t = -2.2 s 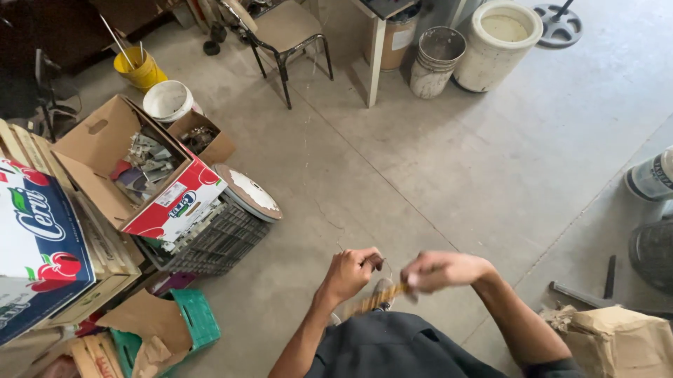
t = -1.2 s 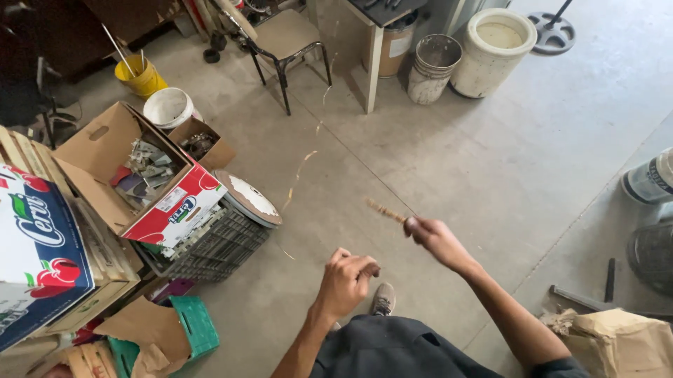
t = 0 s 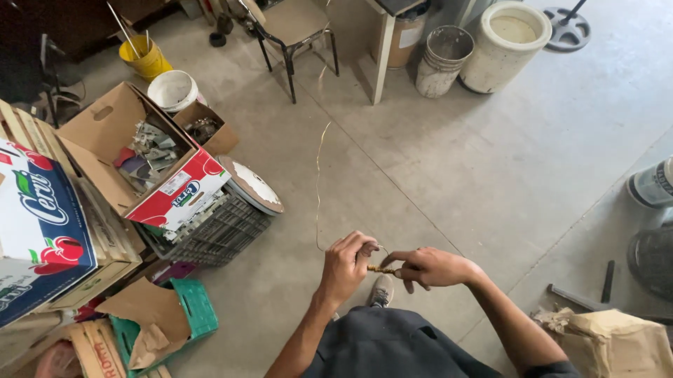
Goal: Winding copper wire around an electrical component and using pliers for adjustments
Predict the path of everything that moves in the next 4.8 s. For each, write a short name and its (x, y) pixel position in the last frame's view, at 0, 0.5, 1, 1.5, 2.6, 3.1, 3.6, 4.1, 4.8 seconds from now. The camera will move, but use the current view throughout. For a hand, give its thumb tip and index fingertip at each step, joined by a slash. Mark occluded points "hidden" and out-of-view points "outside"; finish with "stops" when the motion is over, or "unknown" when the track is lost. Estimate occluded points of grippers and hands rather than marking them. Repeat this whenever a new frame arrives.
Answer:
twisted copper wire bundle: (389, 271) (378, 274) (377, 280) (367, 299) (354, 250) (347, 238) (332, 221) (358, 236) (381, 284)
left hand: (372, 241)/(376, 249) (378, 242)/(368, 232) (380, 241)/(375, 238) (378, 247)/(382, 243) (365, 246)/(362, 246) (356, 240)/(349, 237) (339, 232)/(346, 233) (365, 240)/(360, 220) (385, 258)/(373, 256)
right hand: (397, 274)/(387, 274) (381, 270)/(375, 271) (376, 274)/(376, 279) (378, 288)/(374, 294) (387, 242)/(387, 229) (399, 229)/(397, 229) (392, 254)/(397, 261) (387, 253)/(388, 220) (399, 281)/(401, 283)

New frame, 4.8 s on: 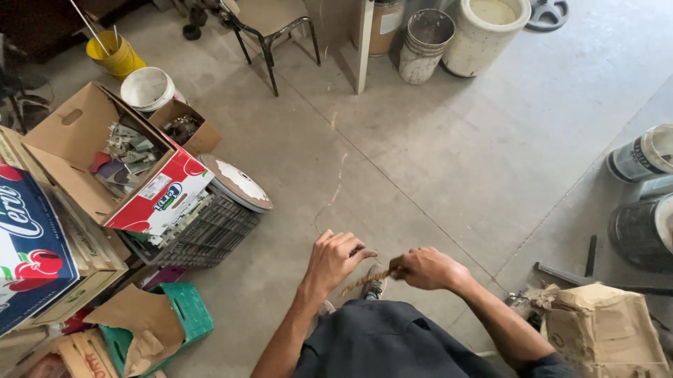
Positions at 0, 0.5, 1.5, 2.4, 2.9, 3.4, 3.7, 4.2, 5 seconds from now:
twisted copper wire bundle: (372, 278) (379, 267) (407, 217) (384, 221) (342, 322) (332, 351) (352, 311) (348, 300) (383, 202)
left hand: (375, 252)/(364, 250) (376, 256)/(375, 257) (352, 253)/(357, 277) (354, 266)/(360, 267) (344, 294)/(341, 292) (344, 319)/(332, 311) (338, 293)/(341, 298) (350, 243)/(353, 249) (363, 195)/(364, 206)
right hand: (390, 274)/(393, 275) (394, 264)/(394, 280) (406, 229)/(410, 253) (393, 236)/(389, 231) (360, 313)/(377, 316) (351, 340)/(373, 341) (365, 307)/(380, 322) (367, 281)/(381, 290) (396, 189)/(408, 205)

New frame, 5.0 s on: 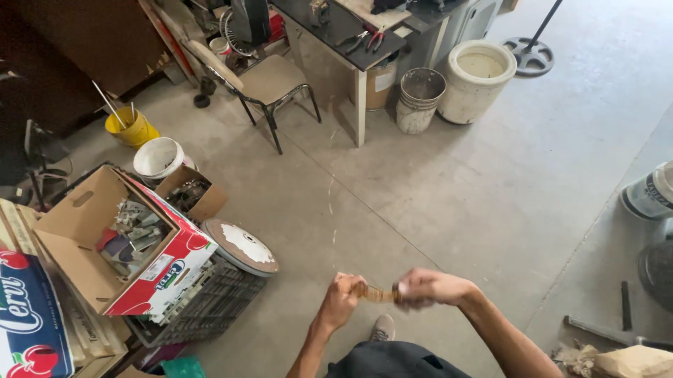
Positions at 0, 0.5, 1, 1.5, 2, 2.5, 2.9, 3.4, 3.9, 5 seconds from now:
twisted copper wire bundle: (385, 295) (403, 299) (407, 227) (411, 196) (378, 241) (373, 185) (362, 184) (358, 120) (352, 125) (363, 65)
left hand: (363, 285)/(365, 297) (391, 266)/(393, 275) (401, 259)/(402, 271) (386, 223)/(390, 232) (377, 187)/(377, 194) (369, 169)/(350, 174) (360, 157)/(341, 161) (342, 148)/(337, 153) (340, 129)/(340, 132) (352, 71)/(355, 75)
right hand: (396, 284)/(411, 300) (414, 288)/(428, 300) (424, 231)/(428, 252) (423, 197)/(426, 219) (402, 208)/(404, 226) (388, 180)/(393, 195) (382, 179)/(384, 188) (369, 135)/(370, 149) (360, 109)/(365, 127) (371, 46)/(373, 62)

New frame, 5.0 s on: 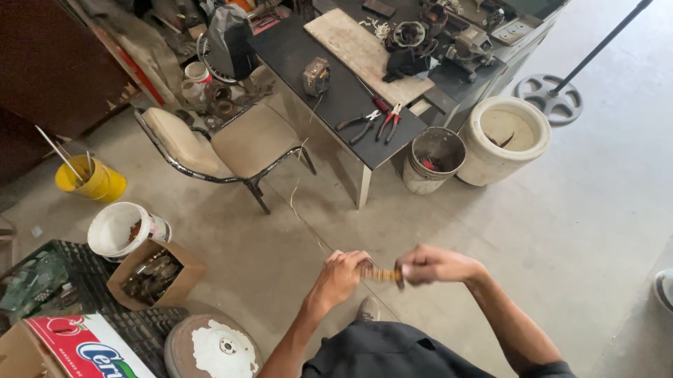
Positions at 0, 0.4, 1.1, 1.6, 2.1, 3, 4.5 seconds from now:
twisted copper wire bundle: (386, 275) (393, 270) (390, 231) (375, 249) (354, 202) (331, 129) (354, 70)
left hand: (366, 265)/(371, 271) (375, 253)/(379, 261) (381, 241)/(382, 241) (369, 204)/(360, 205) (345, 160)/(337, 164) (329, 148)/(328, 153) (348, 68)/(347, 77)
right hand: (402, 270)/(404, 286) (406, 265)/(408, 276) (403, 230)/(406, 244) (391, 228)/(397, 238) (367, 195)/(375, 200) (343, 137)/(349, 149) (371, 83)/(379, 89)

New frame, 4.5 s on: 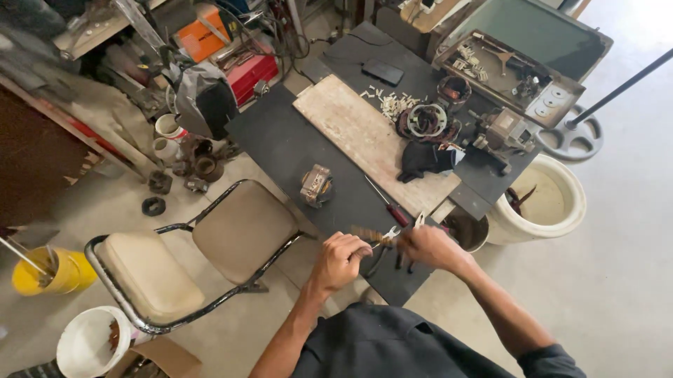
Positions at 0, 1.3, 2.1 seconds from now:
twisted copper wire bundle: (376, 236) (353, 196) (351, 171)
left hand: (369, 246)/(368, 256) (346, 182)/(349, 187) (341, 157)/(341, 160)
right hand: (400, 252)/(410, 253) (358, 196)/(363, 208) (354, 188)/(364, 184)

